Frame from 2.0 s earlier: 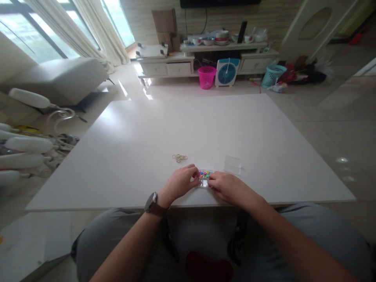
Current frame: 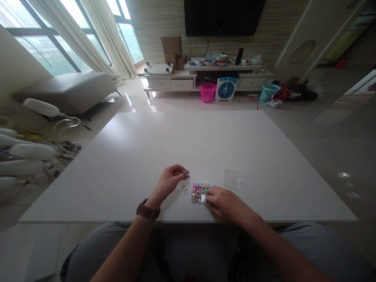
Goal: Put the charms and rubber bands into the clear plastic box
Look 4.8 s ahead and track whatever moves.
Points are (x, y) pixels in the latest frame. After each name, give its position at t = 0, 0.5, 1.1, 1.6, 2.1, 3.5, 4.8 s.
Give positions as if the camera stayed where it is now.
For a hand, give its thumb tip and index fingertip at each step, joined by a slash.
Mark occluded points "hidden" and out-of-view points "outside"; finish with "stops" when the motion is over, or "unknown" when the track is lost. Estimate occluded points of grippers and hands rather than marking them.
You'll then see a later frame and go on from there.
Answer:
bunch of tan rubber bands: (184, 173) (199, 185) (202, 189) (202, 187) (203, 188) (206, 193) (205, 187)
left hand: (189, 174)/(188, 174) (203, 184)/(199, 184) (205, 187)/(203, 188) (204, 186)/(203, 187) (206, 187)/(205, 189) (210, 193)/(210, 186) (207, 189)/(206, 187)
right hand: (211, 204)/(210, 207) (207, 194)/(204, 190) (208, 193)/(206, 195) (211, 191)/(207, 194) (209, 186)/(210, 187) (206, 190)/(205, 190) (206, 189)/(204, 188)

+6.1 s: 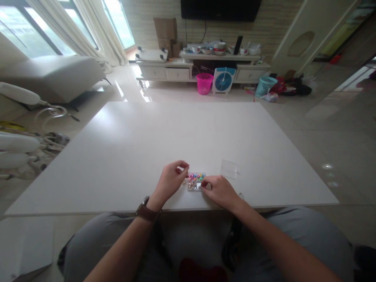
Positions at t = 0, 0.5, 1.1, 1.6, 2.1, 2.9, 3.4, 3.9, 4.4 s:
tan rubber band: (184, 183) (184, 183) (184, 183) (182, 179) (177, 183) (179, 165) hidden hidden hidden
small clump of tan rubber bands: (183, 164) (183, 164) (183, 164) (183, 164) (183, 164) (184, 165) (196, 170) (204, 174) (204, 174)
left hand: (189, 168)/(190, 169) (184, 165)/(186, 167) (184, 168)/(186, 169) (182, 179)/(182, 179) (172, 183)/(173, 185) (180, 166)/(181, 166) (195, 171)/(195, 170) (203, 179)/(202, 178) (204, 176)/(201, 176)
right hand: (204, 187)/(202, 189) (206, 184)/(204, 185) (204, 189)/(206, 188) (204, 187)/(204, 187) (206, 186)/(206, 187) (208, 185)/(208, 187) (203, 184)/(201, 180) (205, 179)/(202, 177) (205, 177)/(204, 175)

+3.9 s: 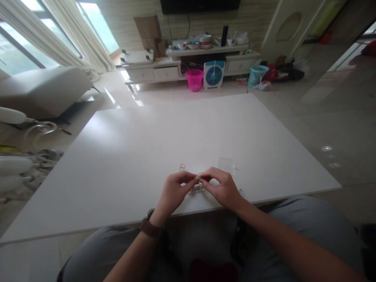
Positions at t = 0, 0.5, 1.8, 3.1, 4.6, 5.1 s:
left hand: (199, 181)/(198, 180) (200, 178)/(197, 178) (196, 179)/(198, 175) (180, 174)/(185, 173) (178, 172)/(181, 173) (175, 172)/(178, 169)
right hand: (201, 181)/(198, 179) (201, 179)/(199, 177) (203, 180)/(200, 180) (204, 188)/(201, 187) (205, 181)/(204, 182) (205, 183)/(204, 184)

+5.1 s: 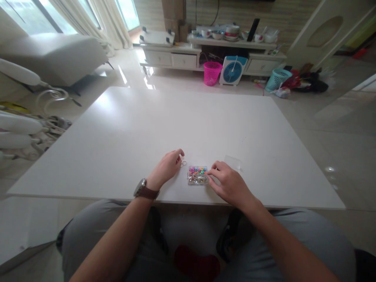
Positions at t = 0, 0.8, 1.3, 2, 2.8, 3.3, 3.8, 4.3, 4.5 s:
clear plastic box of colorful charms: (197, 175) (197, 175) (197, 175) (197, 175) (201, 175) (206, 176) (202, 175) stops
clear plastic lid: (233, 164) (233, 164) (233, 164) (233, 164) (228, 168) (220, 163) (202, 172) stops
tan rubber band: (184, 163) (183, 164) (185, 166) (196, 169) hidden hidden hidden hidden hidden
left hand: (180, 161)/(184, 159) (181, 160)/(181, 163) (185, 164)/(183, 168) (196, 169)/(197, 170) (192, 185)/(197, 175) (198, 183)/(202, 179) (198, 185)/(202, 165) (203, 180)/(198, 158) (200, 180)/(200, 152)
right hand: (210, 177)/(208, 178) (209, 178)/(207, 178) (210, 176)/(209, 178) (207, 183)/(203, 181) (225, 174)/(223, 163) (219, 172)/(221, 152) (207, 185)/(205, 165) (209, 180)/(207, 161) (205, 180)/(204, 162)

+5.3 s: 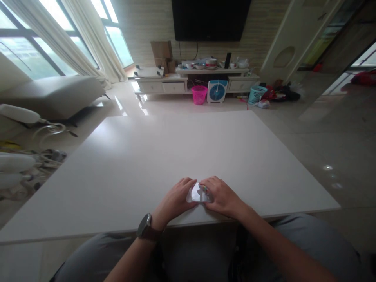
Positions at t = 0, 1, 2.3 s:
left hand: (197, 203)/(201, 183) (195, 201)/(197, 192) (196, 200)/(195, 193)

